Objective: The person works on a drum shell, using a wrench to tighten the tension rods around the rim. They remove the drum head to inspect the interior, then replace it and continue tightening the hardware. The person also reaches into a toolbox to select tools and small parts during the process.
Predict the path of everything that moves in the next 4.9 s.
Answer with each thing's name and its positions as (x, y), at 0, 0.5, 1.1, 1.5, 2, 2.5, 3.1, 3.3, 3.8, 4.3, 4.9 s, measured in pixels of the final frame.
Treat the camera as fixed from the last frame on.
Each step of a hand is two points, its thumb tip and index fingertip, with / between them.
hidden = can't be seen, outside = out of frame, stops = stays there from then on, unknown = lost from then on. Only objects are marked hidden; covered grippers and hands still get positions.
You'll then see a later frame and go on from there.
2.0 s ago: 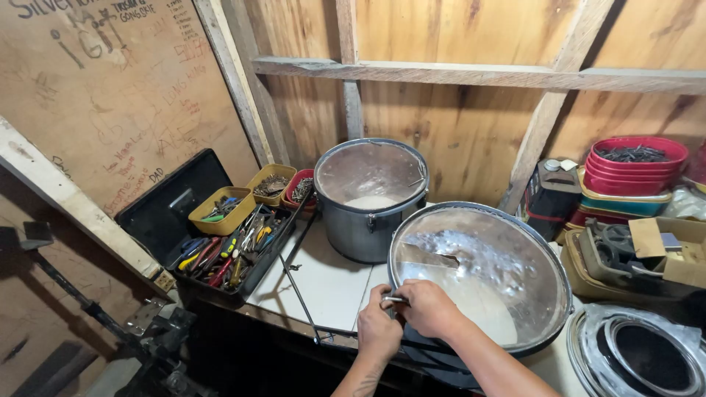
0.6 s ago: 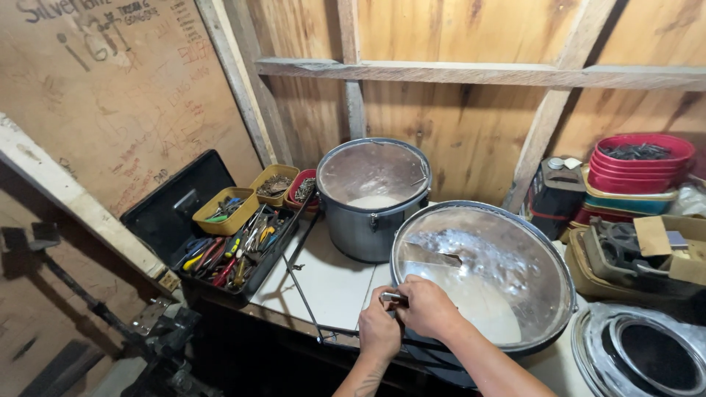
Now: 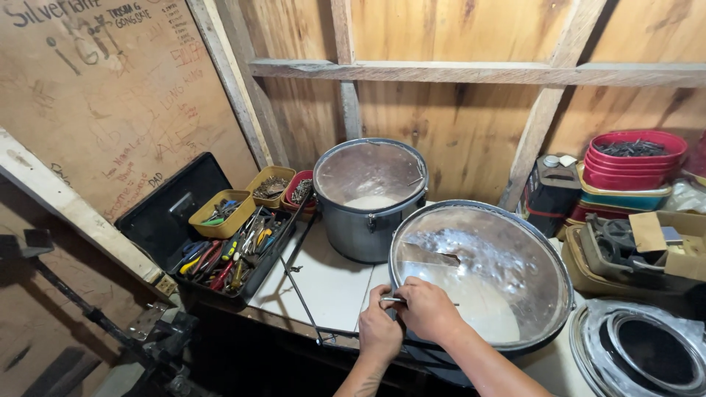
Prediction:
right hand: (398, 305)/(397, 306) (400, 308)/(400, 299) (400, 307)/(398, 303) (400, 304)/(396, 309) (400, 306)/(407, 305) (398, 307)/(403, 300) (400, 310)/(394, 305) (398, 305)/(407, 304) (401, 306)/(403, 301) (402, 306)/(399, 309) (398, 306)/(384, 296)

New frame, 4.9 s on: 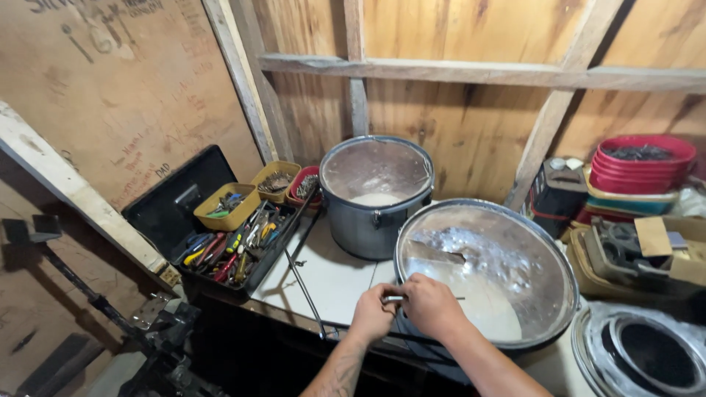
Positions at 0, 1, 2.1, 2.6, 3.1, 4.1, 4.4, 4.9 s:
metal socket wrench: (405, 298) (456, 314) (447, 302) (415, 293) (402, 300) (401, 301) (411, 299) (408, 299)
left hand: (393, 303)/(400, 293) (398, 306)/(398, 292) (400, 296)/(400, 294) (401, 310)/(393, 289) (394, 306)/(396, 284) (395, 305)/(394, 265) stops
right hand: (404, 302)/(390, 293) (451, 301)/(455, 293) (438, 294)/(442, 290) (401, 291)/(411, 290) (400, 302)/(400, 303) (404, 302)/(392, 302) (401, 302)/(414, 303) (399, 304)/(399, 288)

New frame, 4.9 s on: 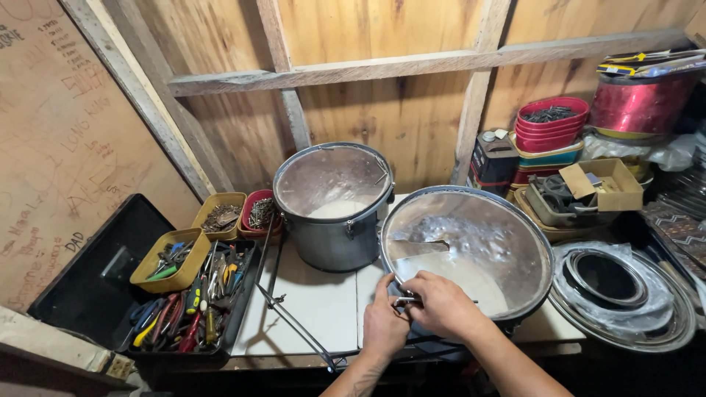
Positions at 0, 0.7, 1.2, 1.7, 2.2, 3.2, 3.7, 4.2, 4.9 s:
metal socket wrench: (416, 300) (444, 291) (450, 295) (450, 302) (456, 301) hidden hidden hidden (450, 300)
metal tension rod: hidden (407, 306) (404, 303) (347, 282) (253, 269) (186, 186) (187, 189) (187, 185) (319, 172)
left hand: (405, 308)/(394, 274) (418, 307)/(410, 296) (410, 297)/(407, 293) (346, 288)/(347, 286) (259, 272)/(252, 265) (191, 185)/(190, 185) (191, 189)/(192, 190) (193, 187)/(192, 186) (323, 177)/(323, 169)
right hand: (409, 308)/(403, 292) (433, 289)/(433, 282) (440, 292)/(439, 288) (440, 301)/(439, 295) (446, 291)/(445, 282) unknown

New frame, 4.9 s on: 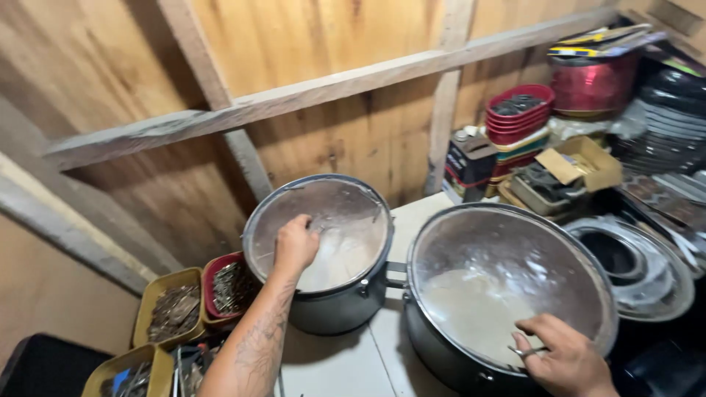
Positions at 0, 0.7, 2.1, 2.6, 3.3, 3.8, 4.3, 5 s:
metal socket wrench: (533, 351) (610, 292) hidden hidden hidden hidden hidden hidden
torn clear drum head: (511, 287) (501, 288) (549, 341) (572, 338) (565, 336) (549, 330) (538, 334) (502, 343)
dark metal drum hoop: (511, 289) (500, 290) (550, 344) (574, 342) (567, 340) (551, 333) (540, 338) (512, 357)
metal tension rod: (310, 225) (333, 225) stops
left hand: (317, 231)/(313, 221) (426, 289)/(405, 276) (446, 305)/(434, 293) (447, 311)/(427, 284) (450, 301)/(417, 283) (428, 302)/(402, 289) (431, 298)/(413, 292) (426, 304)/(418, 308)
right hand: (521, 339)/(520, 326) (598, 290)/(606, 300) (692, 303)/outside outside outside outside outside outside

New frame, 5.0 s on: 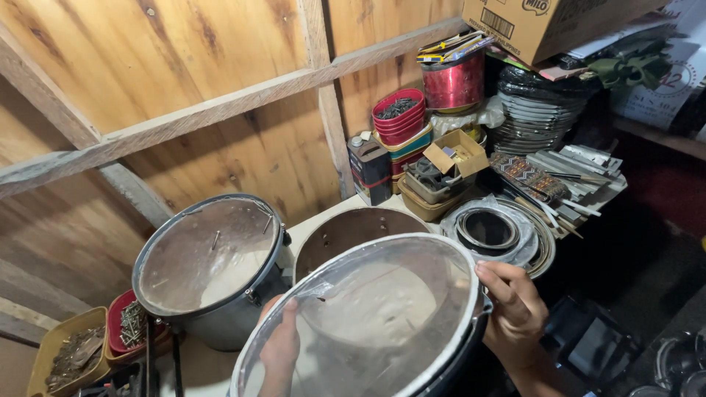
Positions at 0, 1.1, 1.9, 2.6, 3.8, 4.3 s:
metal socket wrench: hidden hidden hidden (487, 261) (453, 266) (451, 264)
torn clear drum head: (359, 323) (359, 325) (359, 324) (369, 249) (370, 281) (370, 281)
dark metal drum hoop: (368, 334) (369, 336) (368, 334) (370, 253) (369, 291) (370, 283)
left hand: (289, 300)/(292, 305) (292, 300)/(293, 314) (290, 300)/(287, 295) (259, 287)/(269, 285) (283, 291)/(285, 290) (293, 293)/(278, 277)
right hand: (471, 291)/(480, 271) (465, 293)/(492, 272) (474, 293)/(483, 272) (475, 241)/(486, 259) (447, 266)/(456, 253) (443, 266)/(453, 252)

